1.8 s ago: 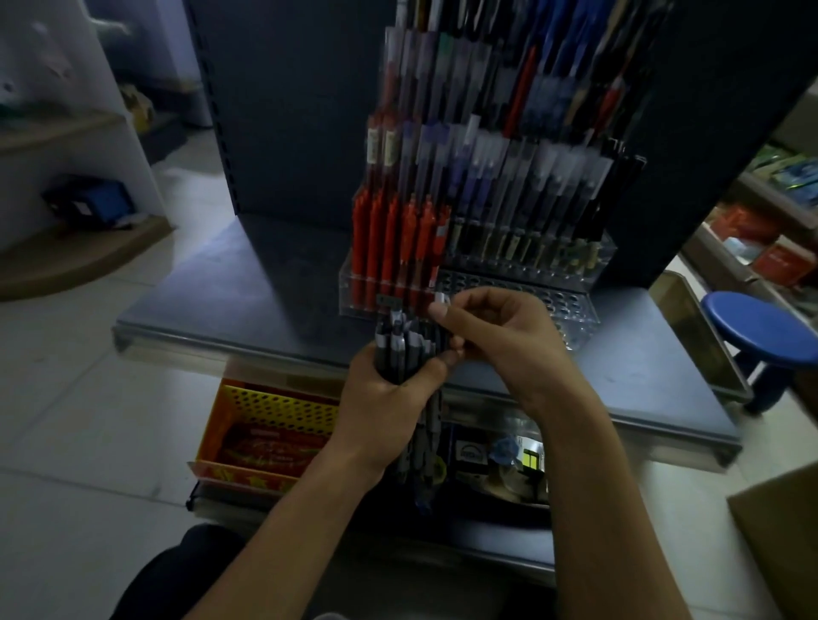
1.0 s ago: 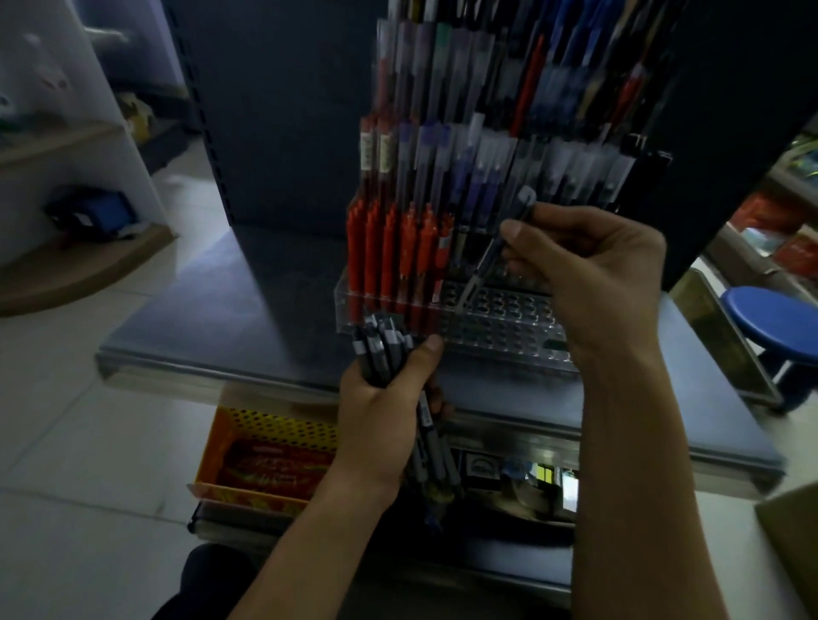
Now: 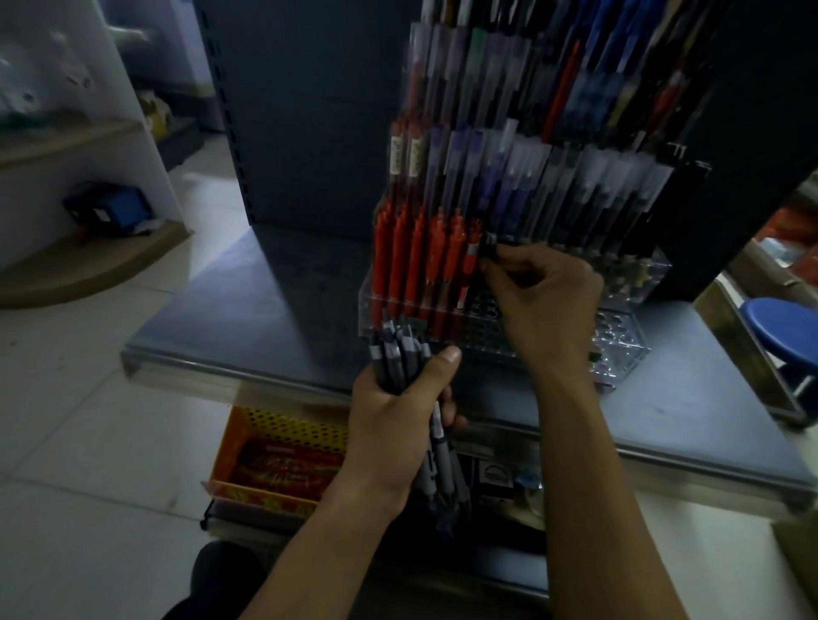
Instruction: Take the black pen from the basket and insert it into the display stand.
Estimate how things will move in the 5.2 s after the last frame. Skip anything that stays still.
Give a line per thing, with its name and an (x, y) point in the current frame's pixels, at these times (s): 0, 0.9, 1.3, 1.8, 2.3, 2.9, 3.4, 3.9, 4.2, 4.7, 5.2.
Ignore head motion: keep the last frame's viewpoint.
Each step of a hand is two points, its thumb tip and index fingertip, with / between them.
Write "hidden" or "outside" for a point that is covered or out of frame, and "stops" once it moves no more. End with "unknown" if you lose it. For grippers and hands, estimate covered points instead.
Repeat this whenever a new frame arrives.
bunch of black pens: (419, 412) (444, 429) (456, 432) (439, 425) (434, 423) (432, 423) (435, 427) (450, 439) stops
black pen: hidden (463, 445) (479, 407) (499, 318) (522, 253) (488, 280) (482, 284) (482, 284) hidden hidden hidden
black pen: hidden hidden hidden hidden hidden hidden hidden hidden (481, 356) (524, 253) (478, 284)
left hand: (452, 351)/(441, 377) (497, 392)/(497, 383) (501, 365)/(505, 378) (467, 347)/(471, 374) (465, 351)/(459, 378) (466, 355)/(457, 386) (477, 366)/(460, 397) (505, 394)/(494, 404) (514, 405)/(496, 413) (508, 398)/(490, 408) (499, 384)/(481, 402)
right hand: (489, 256)/(496, 242) (460, 378)/(462, 377) (488, 331)/(472, 327) (533, 260)/(524, 257) (551, 209)/(558, 193) (504, 237)/(510, 226) (484, 265)/(505, 269) (454, 338)/(447, 344) (500, 278)/(493, 284) (547, 229)/(576, 191) (485, 272)/(498, 239)

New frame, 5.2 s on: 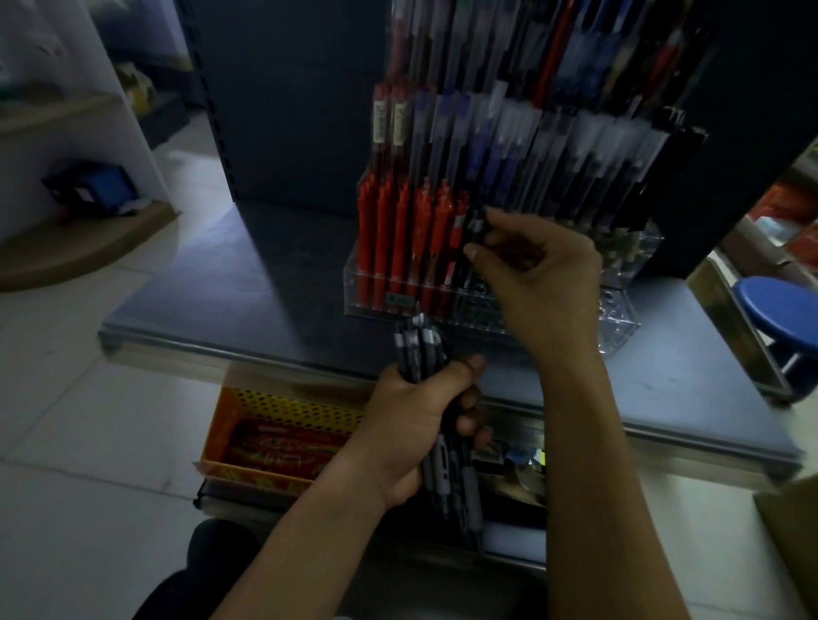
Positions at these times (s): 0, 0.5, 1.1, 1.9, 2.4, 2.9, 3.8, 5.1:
black pen: hidden hidden (455, 416) (459, 387) (457, 354) (514, 234) (490, 252) hidden
left hand: (486, 359)/(467, 377) (481, 351)/(476, 366) (492, 355)/(483, 367) (491, 358)/(487, 372) (480, 343)/(475, 363) (477, 347)/(465, 374) (479, 348)/(466, 373) (501, 364)/(480, 373)
right hand: (473, 245)/(486, 210) (434, 316)/(451, 342) (443, 323)/(449, 344) (458, 293)/(468, 326) (464, 291)/(464, 283) (554, 176)/(571, 156) (512, 222)/(515, 202) (457, 295)/(460, 310)

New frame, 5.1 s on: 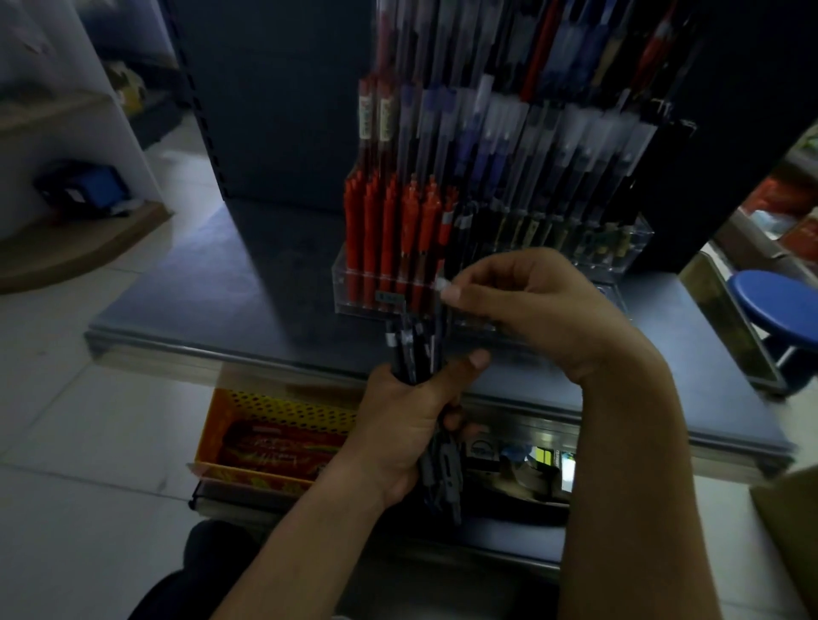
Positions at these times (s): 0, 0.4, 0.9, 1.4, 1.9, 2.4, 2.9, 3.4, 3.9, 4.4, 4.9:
black pen: (436, 358) (479, 245) (499, 227) (477, 256) (478, 251) hidden hidden hidden hidden hidden hidden
black pen: hidden hidden hidden hidden hidden (442, 419) (436, 381) (505, 220) (482, 254) stops
left hand: (489, 361)/(469, 371) (482, 359)/(459, 383) (481, 359)/(462, 388) (482, 356)/(450, 380) (483, 360)/(466, 381) (492, 368)/(483, 370) (488, 363)/(479, 370) (485, 364)/(450, 385) (486, 363)/(446, 387) (489, 361)/(474, 376) (502, 377)/(502, 369)
right hand: (444, 292)/(449, 307) (520, 197)/(520, 195) (527, 177)/(533, 167) (491, 221)/(492, 216) (468, 262)/(490, 271) (432, 347)/(442, 360) (442, 332)/(440, 317) (534, 184)/(542, 165) (495, 228)/(501, 215) (473, 259)/(499, 263) (430, 340)/(440, 354)

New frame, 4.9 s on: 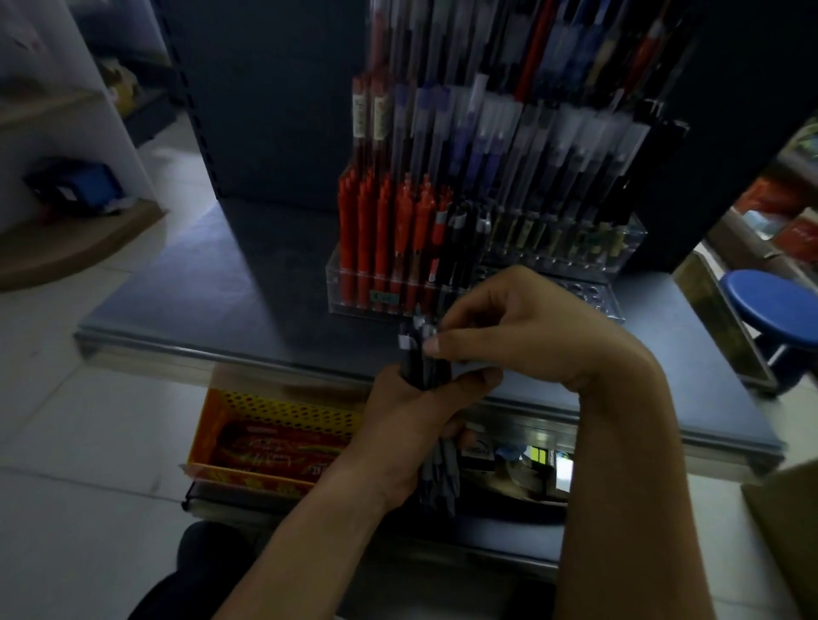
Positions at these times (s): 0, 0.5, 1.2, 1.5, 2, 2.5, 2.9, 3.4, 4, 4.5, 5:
bunch of black pens: (428, 415) (429, 416) (436, 417) (434, 417) (434, 418) (443, 416) (449, 412) (433, 402) (426, 406) stops
black pen: (432, 409) (433, 340) (543, 194) (515, 220) (499, 250) hidden hidden hidden hidden hidden hidden
black pen: hidden hidden hidden hidden hidden hidden (463, 404) (464, 364) (502, 247) (523, 218) (491, 250)
left hand: (496, 376)/(496, 369) (498, 371)/(484, 377) (500, 376)/(451, 392) (499, 375)/(461, 381) (502, 375)/(483, 378) (492, 362)/(492, 374) (494, 340)/(491, 382) (457, 320)/(491, 354) (443, 327)/(471, 353) (448, 335)/(472, 363) (450, 333)/(477, 366)
right hand: (423, 340)/(434, 354) (446, 300)/(434, 289) (564, 183)/(569, 157) (539, 193)/(544, 172) (502, 248)/(517, 228) (450, 330)/(442, 332) (454, 319)/(446, 323) (464, 279)/(455, 283) (523, 213)/(521, 171) (542, 197)/(558, 158) (497, 240)/(508, 205)

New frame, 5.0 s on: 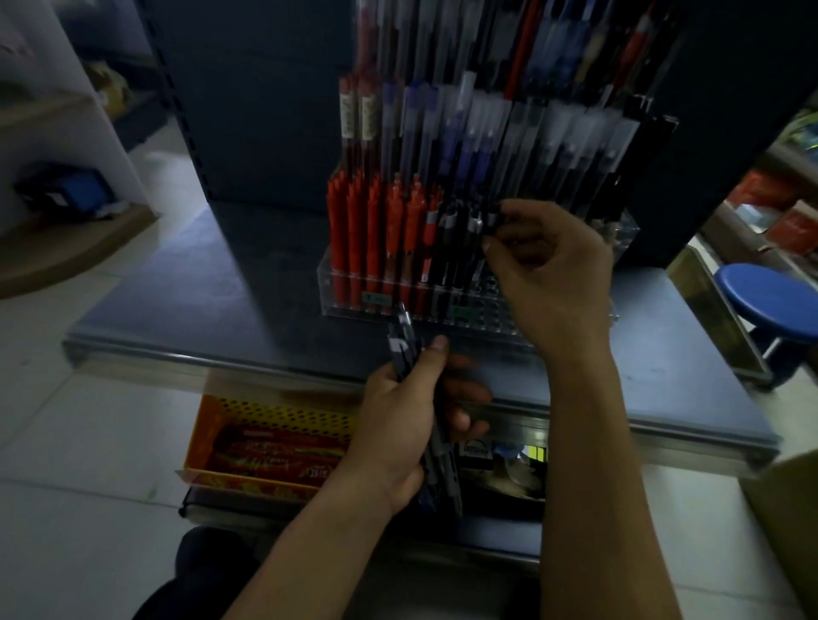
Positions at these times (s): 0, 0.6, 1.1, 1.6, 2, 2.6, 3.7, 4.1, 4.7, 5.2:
bunch of black pens: (426, 412) (435, 412) (439, 418) (445, 413) (439, 413) (436, 415) (445, 416) (450, 417) (444, 418) (443, 420)
black pen: hidden hidden (459, 411) (475, 353) (491, 283) (522, 223) (491, 247) hidden hidden hidden
black pen: hidden hidden hidden hidden hidden hidden (456, 391) (475, 338) (554, 201) (507, 246)
left hand: (443, 334)/(471, 366) (462, 341)/(487, 369) (485, 351)/(506, 372) (490, 357)/(513, 378) (475, 345)/(506, 362) (472, 354)/(495, 378) (484, 353)/(507, 379) (484, 347)/(520, 369) (470, 350)/(499, 386) (477, 348)/(493, 380)
right hand: (488, 240)/(499, 204) (426, 321)/(438, 346) (454, 336)/(454, 353) (487, 279)/(483, 292) (509, 237)/(508, 208) (542, 186)/(565, 144) (453, 323)/(459, 337) (480, 300)/(478, 275) (571, 185)/(593, 151) (508, 246)/(514, 203)

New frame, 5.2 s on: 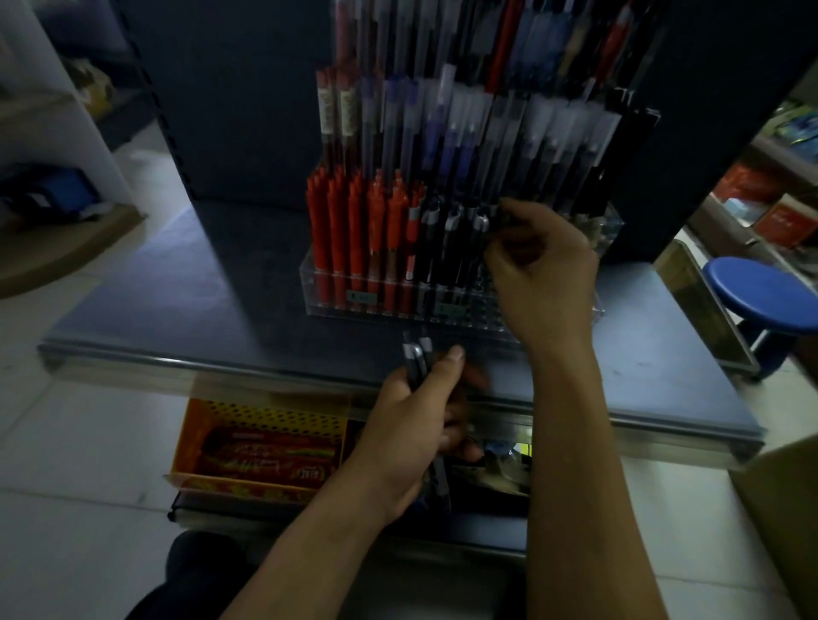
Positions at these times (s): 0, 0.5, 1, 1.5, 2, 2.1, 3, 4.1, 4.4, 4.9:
black pen: hidden (427, 411) (472, 290) (520, 218) (491, 248) (491, 248) hidden hidden hidden hidden
black pen: hidden hidden (432, 413) (431, 412) (435, 408) (440, 407) (494, 263) (491, 264) hidden hidden
left hand: (461, 346)/(479, 378) (502, 386)/(503, 367) (506, 396)/(471, 394) (507, 394)/(471, 394) (454, 370)/(447, 362) (448, 367)/(451, 366) (467, 351)/(464, 328) (443, 370)/(457, 353) (401, 406)/(415, 346) (389, 535)/(376, 434)
right hand: (493, 243)/(498, 199) (411, 374)/(438, 369) (491, 237)/(504, 247) (535, 187)/(561, 181) (489, 248)/(511, 247) (484, 248)/(506, 271) (509, 239)/(510, 194) (485, 273)/(508, 228) (485, 355)/(522, 276) (440, 528)/(477, 434)

